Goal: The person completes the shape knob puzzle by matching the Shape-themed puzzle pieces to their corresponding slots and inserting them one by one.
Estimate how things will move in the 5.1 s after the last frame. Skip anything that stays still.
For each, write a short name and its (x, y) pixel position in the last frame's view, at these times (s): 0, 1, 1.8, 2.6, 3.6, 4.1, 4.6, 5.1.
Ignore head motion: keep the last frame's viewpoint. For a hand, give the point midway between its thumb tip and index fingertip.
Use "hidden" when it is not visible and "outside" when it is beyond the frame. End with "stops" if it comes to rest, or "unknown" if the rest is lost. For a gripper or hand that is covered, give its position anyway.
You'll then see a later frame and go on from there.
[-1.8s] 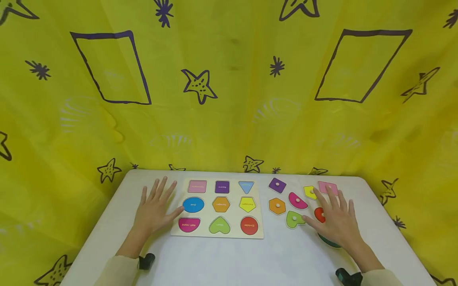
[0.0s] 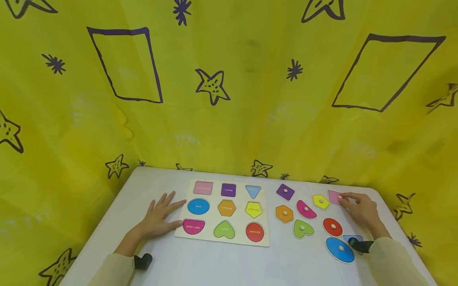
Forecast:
pink rectangle puzzle piece: (339, 198) (340, 197) (302, 185) (244, 183) (204, 187) stops
right hand: (345, 197) (346, 196) (308, 185) (248, 184) (209, 185) (206, 188) (206, 188) (210, 186)

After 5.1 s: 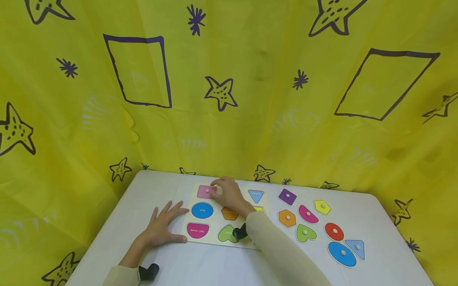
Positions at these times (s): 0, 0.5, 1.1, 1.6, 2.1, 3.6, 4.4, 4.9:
purple square puzzle piece: (288, 197) (288, 197) (288, 197) (288, 197) (288, 196) (283, 193) (253, 188) (236, 192)
right hand: (214, 190) (241, 191) (276, 191) (290, 193) (291, 197) (287, 193) (256, 188) (240, 192)

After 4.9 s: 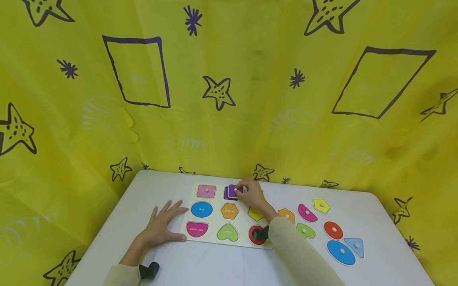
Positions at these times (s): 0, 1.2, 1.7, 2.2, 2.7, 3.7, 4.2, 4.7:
right hand: (239, 191) (234, 194) (234, 194) (235, 193) (252, 195) (329, 216) (353, 233) (359, 241)

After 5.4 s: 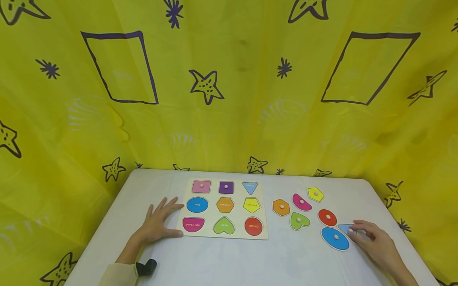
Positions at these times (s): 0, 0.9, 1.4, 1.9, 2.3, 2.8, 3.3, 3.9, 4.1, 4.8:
light blue triangle puzzle piece: (348, 230) (349, 222) (331, 201) (304, 190) (283, 186) (260, 184) (250, 186) stops
right hand: (352, 229) (353, 223) (335, 204) (309, 190) (287, 186) (264, 184) (255, 186) stops

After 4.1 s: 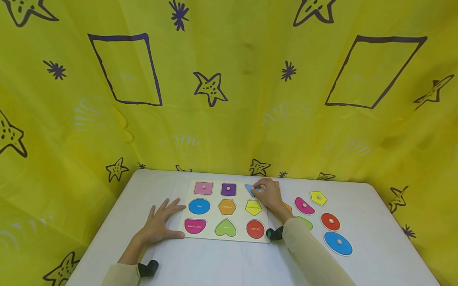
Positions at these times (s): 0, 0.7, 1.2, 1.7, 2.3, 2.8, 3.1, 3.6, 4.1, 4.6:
right hand: (256, 190) (256, 190) (261, 188) (288, 197) (329, 221) (341, 234) (341, 238) (341, 242) stops

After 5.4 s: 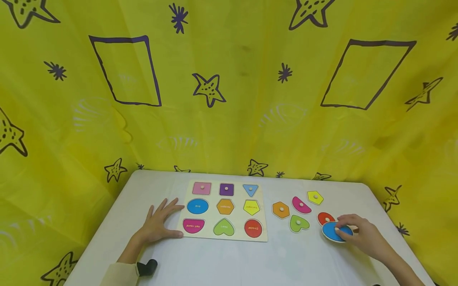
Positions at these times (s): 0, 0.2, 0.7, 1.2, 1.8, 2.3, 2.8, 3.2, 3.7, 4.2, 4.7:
blue oval puzzle piece: (337, 232) (333, 223) (307, 204) (276, 193) (239, 189) (215, 195) (201, 204) (198, 206) stops
right hand: (339, 231) (335, 223) (310, 204) (279, 192) (241, 189) (217, 194) (203, 204) stops

